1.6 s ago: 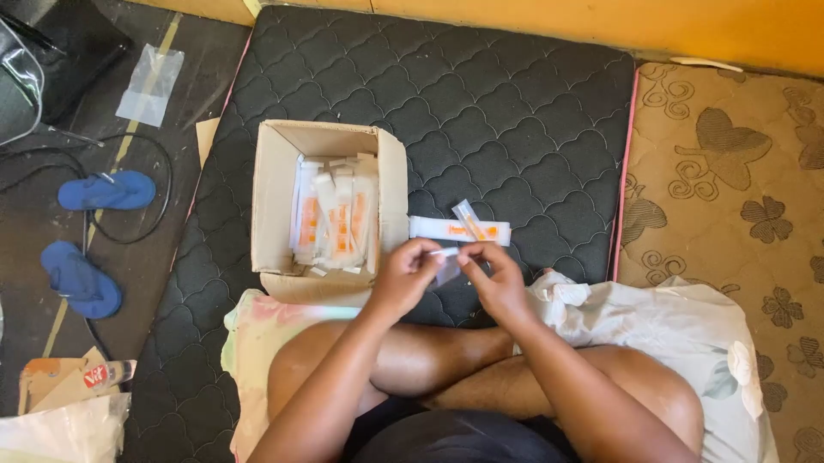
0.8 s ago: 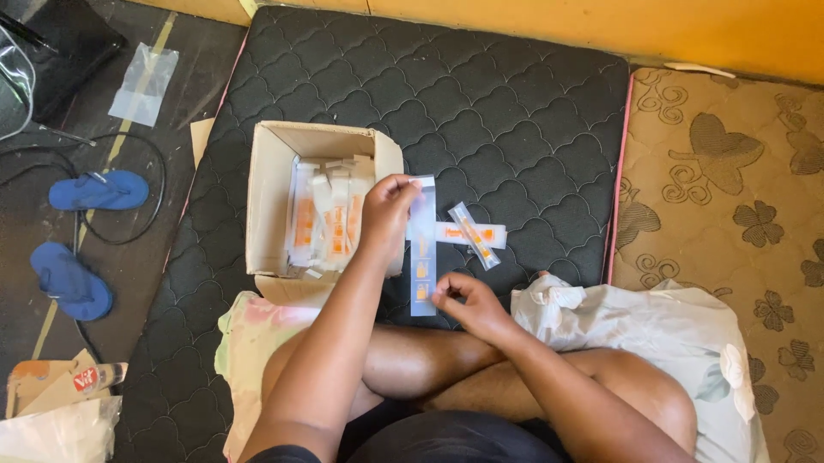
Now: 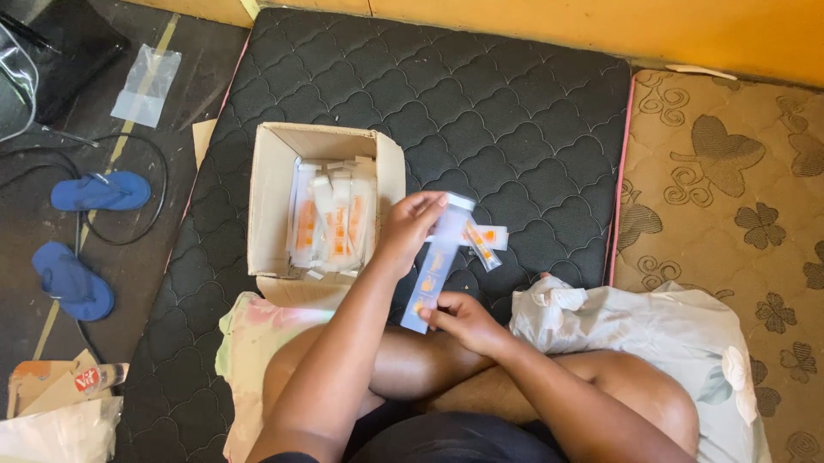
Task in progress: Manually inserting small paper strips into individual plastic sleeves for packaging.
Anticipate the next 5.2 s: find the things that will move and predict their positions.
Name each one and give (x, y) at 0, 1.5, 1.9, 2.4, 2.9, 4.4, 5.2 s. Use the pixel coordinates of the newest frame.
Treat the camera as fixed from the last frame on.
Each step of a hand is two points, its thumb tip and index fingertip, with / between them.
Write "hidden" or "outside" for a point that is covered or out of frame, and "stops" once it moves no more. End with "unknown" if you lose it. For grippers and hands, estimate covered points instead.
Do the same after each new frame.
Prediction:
left hand: (447, 200)/(448, 195) (385, 268)/(389, 275) (383, 256)/(391, 264) (446, 250)/(442, 265) (411, 189)/(413, 200) (402, 284)/(398, 281) (383, 279)/(380, 274)
right hand: (420, 313)/(425, 323) (498, 247)/(496, 258) (491, 253)/(517, 238) (460, 272)/(455, 274) (440, 295)/(441, 309) (473, 262)/(466, 264) (504, 247)/(495, 246)

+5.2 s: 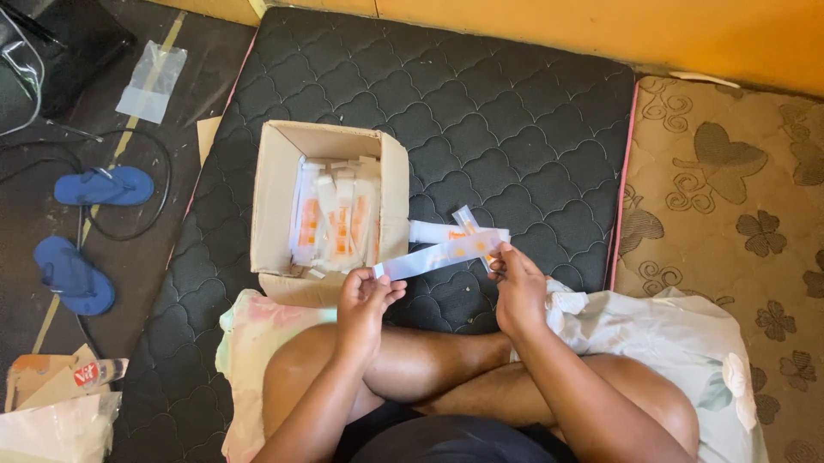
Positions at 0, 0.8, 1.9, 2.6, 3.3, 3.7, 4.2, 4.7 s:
translucent plastic sleeve with orange print: (442, 256) (465, 278) (437, 260) (445, 279) (414, 254) (416, 256) (444, 277) (443, 272)
left hand: (385, 278)/(382, 274) (423, 294)/(424, 290) (381, 280)/(382, 275) (439, 268)/(443, 246) (405, 193)/(400, 180) (409, 193)/(403, 179) (426, 294)/(424, 297) (405, 303)/(407, 304)
right hand: (506, 249)/(497, 248) (421, 294)/(422, 303) (497, 249)/(496, 252) (453, 275)/(453, 273) (430, 315)/(434, 315) (428, 315)/(432, 315) (433, 296)/(435, 297) (462, 276)/(462, 274)

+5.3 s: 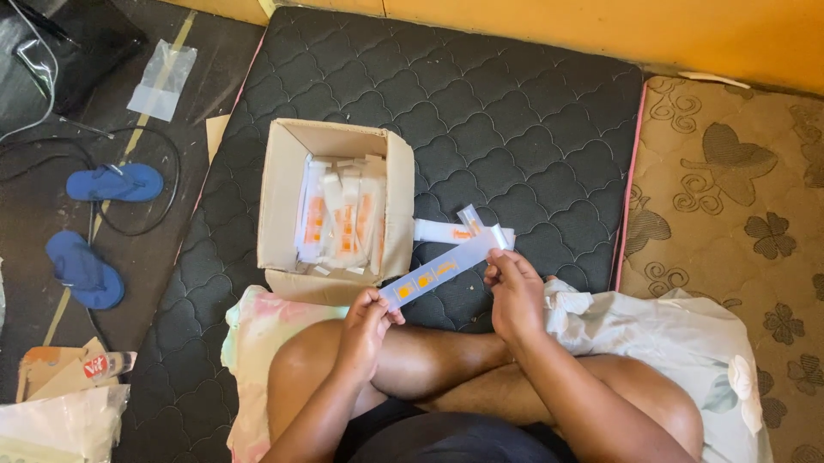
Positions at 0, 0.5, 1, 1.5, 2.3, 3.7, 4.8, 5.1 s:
translucent plastic sleeve with orange print: (442, 269) (442, 260) (450, 289) (443, 280) (422, 261) (433, 258) (465, 236) (466, 235)
left hand: (384, 301)/(385, 304) (380, 286)/(380, 286) (447, 274)/(447, 274) (424, 224)/(429, 225) (415, 193)/(418, 192) (372, 276)/(369, 276) (440, 261)/(435, 244) (458, 285)/(454, 250)
right hand: (495, 253)/(495, 253) (494, 253)/(495, 254) (459, 275)/(453, 280) (446, 286)/(447, 295) (429, 314)/(432, 321) (494, 261)/(488, 254) (514, 240)/(516, 239) (510, 244)/(511, 244)

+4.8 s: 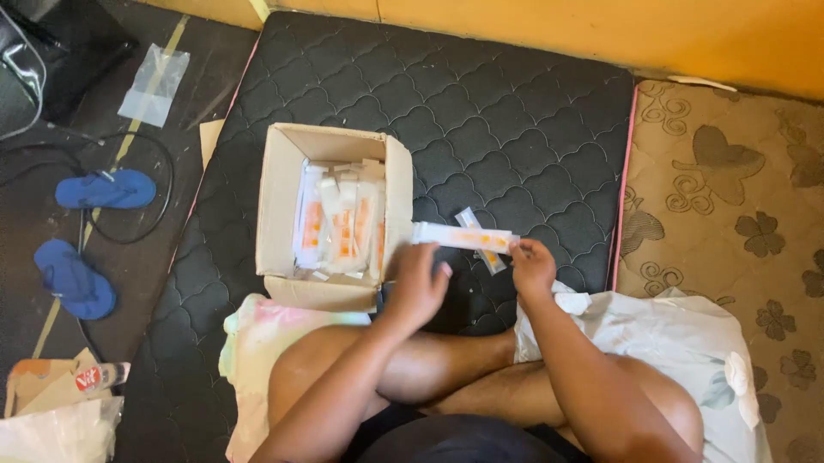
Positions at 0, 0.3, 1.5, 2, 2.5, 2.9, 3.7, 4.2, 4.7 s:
small narrow clear packet with orange print: (480, 240) (480, 240) (521, 213) (477, 232) stops
translucent plastic sleeve with orange print: hidden hidden hidden hidden hidden hidden (338, 225) (445, 222) (480, 253)
left hand: (443, 262)/(438, 246) (461, 287)/(456, 251) (453, 278)/(443, 240) (466, 281)/(460, 238) (307, 207)/(313, 207) (314, 200)/(317, 200) (289, 202)/(309, 204) (411, 235)/(406, 241) (447, 261)/(447, 260)
right hand: (514, 240)/(516, 240) (509, 245)/(510, 245) (529, 245)/(538, 230) (483, 258)/(487, 240) (338, 217)/(335, 213) (342, 230)/(354, 222) (337, 220)/(345, 213) (569, 229)/(517, 232) (451, 259)/(448, 270)

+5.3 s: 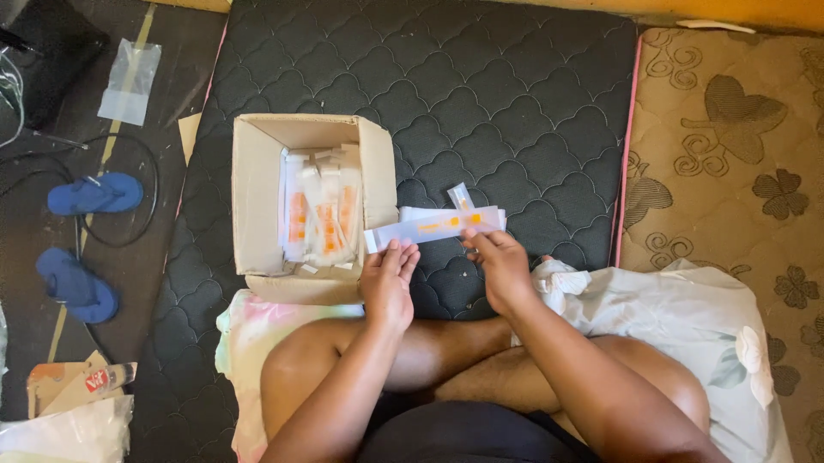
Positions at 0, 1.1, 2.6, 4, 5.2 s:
translucent plastic sleeve with orange print: (433, 229) (456, 257) (433, 222) (453, 223) (439, 248)
left hand: (394, 241)/(396, 244) (452, 237)/(450, 242) (429, 174)/(432, 175) (389, 250)/(398, 253) (430, 220)/(434, 220)
right hand: (467, 231)/(468, 233) (459, 236)/(456, 236) (431, 282)/(431, 283) (498, 224)/(493, 221) (450, 249)/(448, 254)

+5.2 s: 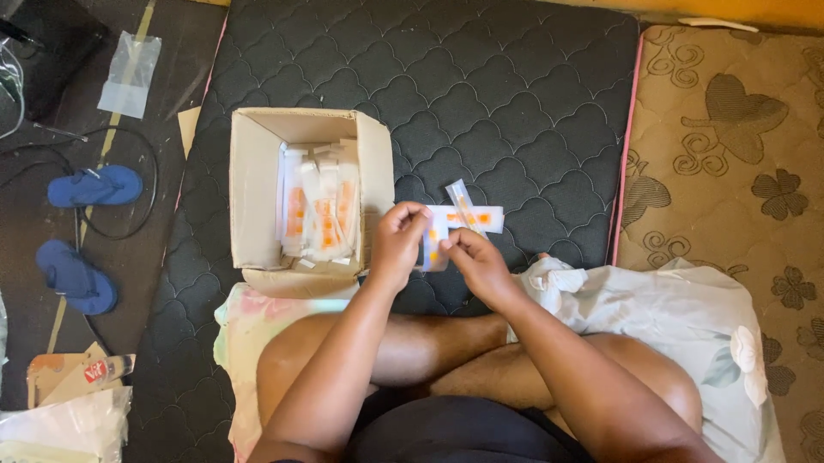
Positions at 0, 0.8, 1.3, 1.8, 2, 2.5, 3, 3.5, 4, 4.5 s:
translucent plastic sleeve with orange print: (434, 242) (422, 238) (465, 233) (452, 228) (443, 227) (439, 227) (443, 247) (425, 239) (410, 223) (447, 238)
left hand: (425, 214)/(429, 214) (404, 171)/(407, 172) (421, 255)/(421, 252) (401, 252)/(400, 247) (384, 252)/(384, 246) (381, 250)/(380, 246) (441, 236)/(437, 221) (419, 187)/(418, 176) (398, 163)/(396, 150) (404, 211)/(405, 211)
right hand: (446, 242)/(444, 248) (421, 282)/(422, 287) (437, 247)/(438, 261) (459, 236)/(459, 246) (484, 218)/(479, 222) (497, 216)/(490, 215) (446, 240)/(447, 239) (438, 256)/(436, 256) (426, 285)/(430, 288) (431, 260)/(430, 264)

